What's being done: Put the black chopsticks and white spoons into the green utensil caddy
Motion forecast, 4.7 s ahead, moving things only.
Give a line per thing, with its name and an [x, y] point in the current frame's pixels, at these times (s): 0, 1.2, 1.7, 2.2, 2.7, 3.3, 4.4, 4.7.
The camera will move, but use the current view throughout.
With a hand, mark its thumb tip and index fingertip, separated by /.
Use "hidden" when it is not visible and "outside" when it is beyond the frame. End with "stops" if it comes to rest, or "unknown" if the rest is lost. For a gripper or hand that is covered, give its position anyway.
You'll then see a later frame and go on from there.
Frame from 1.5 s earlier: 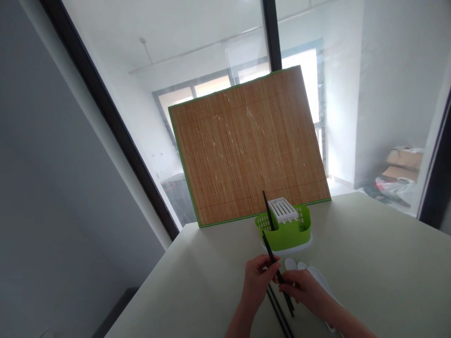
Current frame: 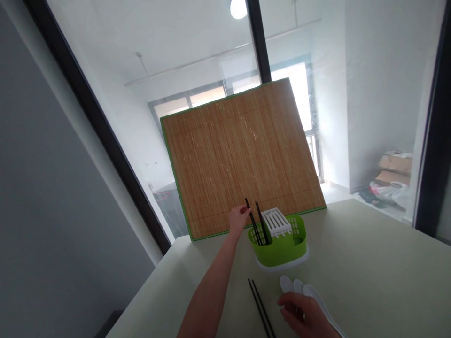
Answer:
pair of black chopsticks: [262, 310] [262, 310] [249, 305] [243, 289] [254, 306] [267, 291] [259, 224] [260, 225]
left hand: [251, 208]/[249, 207] [232, 252]/[230, 248] [230, 270]/[230, 265] [233, 270]/[234, 265] [263, 276]/[264, 270] [261, 267]/[262, 262] [255, 214]/[253, 214] [256, 215]/[255, 216]
right hand: [284, 312]/[279, 309] [282, 330]/[282, 326] [283, 311]/[274, 314] [268, 284]/[265, 281] [270, 302]/[272, 306] [277, 303]/[271, 293] [296, 269]/[294, 272] [296, 270]/[294, 274]

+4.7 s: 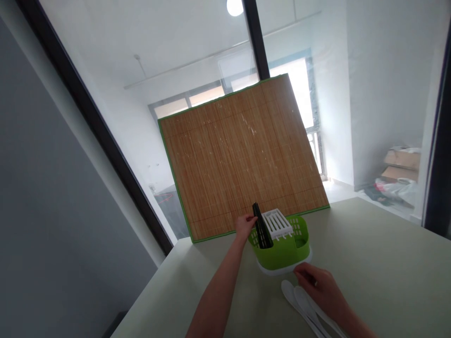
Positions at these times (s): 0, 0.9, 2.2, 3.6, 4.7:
white spoon: [320, 317] [320, 317] [296, 303] [257, 235] [255, 237]
left hand: [256, 217]/[255, 217] [243, 256]/[242, 251] [292, 290]/[290, 278] [251, 225]/[250, 225] [243, 279]/[241, 271]
right hand: [298, 275]/[296, 279] [307, 291]/[303, 282] [302, 286]/[296, 278] [300, 287]/[295, 286] [311, 264]/[306, 263]

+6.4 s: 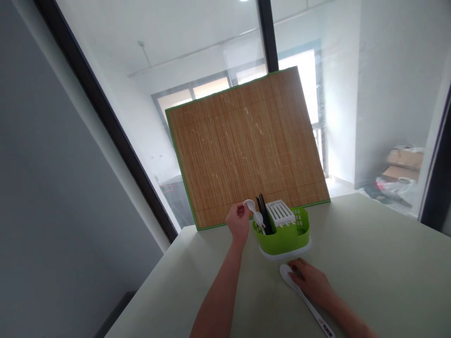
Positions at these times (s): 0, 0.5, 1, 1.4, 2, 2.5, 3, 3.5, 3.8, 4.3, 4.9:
white spoon: [255, 215] [261, 224] [260, 224] [260, 224] [260, 224] [260, 224] hidden hidden hidden hidden hidden
white spoon: [304, 299] [304, 299] [304, 299] [305, 291] [301, 281] [297, 280] [253, 217] [258, 223] [259, 224] hidden hidden
left hand: [246, 205]/[246, 206] [255, 220]/[253, 221] [251, 228]/[246, 221] [270, 259]/[271, 254] [288, 277]/[291, 272] [287, 268]/[288, 265] [242, 211]/[241, 209] [250, 220]/[248, 215] [252, 221]/[251, 217] [249, 232]/[244, 225] [254, 265]/[255, 259]
right hand: [293, 273]/[289, 267] [293, 273]/[288, 267] [293, 273]/[288, 268] [291, 268]/[289, 270] [298, 263]/[297, 261] [297, 269]/[295, 265] [297, 267]/[296, 269] [292, 269]/[290, 270] [291, 270]/[289, 271] [291, 268]/[290, 269] [279, 227]/[292, 208]

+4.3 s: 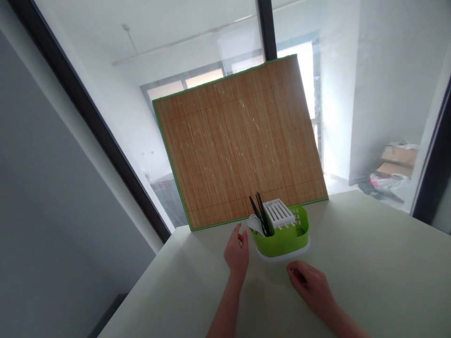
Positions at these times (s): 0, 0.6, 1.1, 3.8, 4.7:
green utensil caddy: [280, 233] [274, 235] [272, 234] [351, 204] [351, 204]
left hand: [246, 234]/[240, 226] [251, 269]/[251, 261] [252, 269]/[251, 261] [254, 271]/[255, 265] [253, 270]/[254, 266]
right hand: [291, 273]/[290, 274] [278, 229]/[292, 209] [274, 226]/[284, 210] [297, 271]/[296, 271] [304, 260]/[300, 256]

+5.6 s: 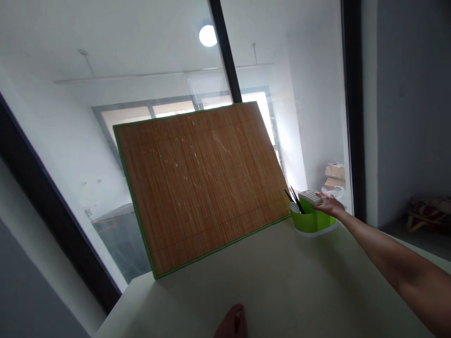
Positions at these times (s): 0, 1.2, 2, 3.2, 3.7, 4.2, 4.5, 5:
green utensil caddy: [313, 215] [272, 271] [277, 274] stops
bunch of white spoons: [295, 208] [295, 208] [295, 208] [254, 274] [199, 273] outside outside outside
left hand: [241, 314]/[243, 309] [239, 313]/[242, 307] [235, 282]/[225, 272] [258, 269]/[253, 270] [200, 246]/[195, 249] outside outside outside
right hand: [313, 206]/[317, 193] [271, 264]/[275, 242] outside [281, 335]/outside [282, 336]/outside outside stops

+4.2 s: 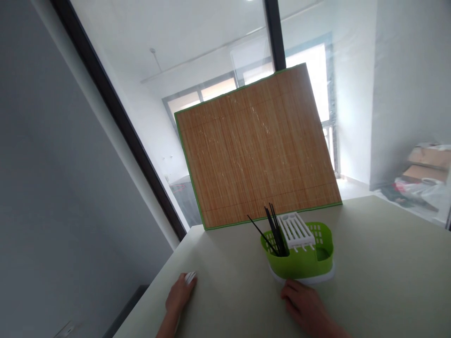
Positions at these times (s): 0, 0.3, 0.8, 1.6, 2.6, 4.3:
bunch of white spoons: [185, 286] [181, 292] stops
bunch of black chopsticks: [275, 232] [275, 232] [275, 232] [277, 229] [238, 204] [160, 295]
left hand: [194, 277]/[190, 279] [193, 278]/[178, 276] [192, 272]/[172, 270] [278, 221]/[280, 222] [231, 187]/[236, 200] [158, 298]/[157, 301]

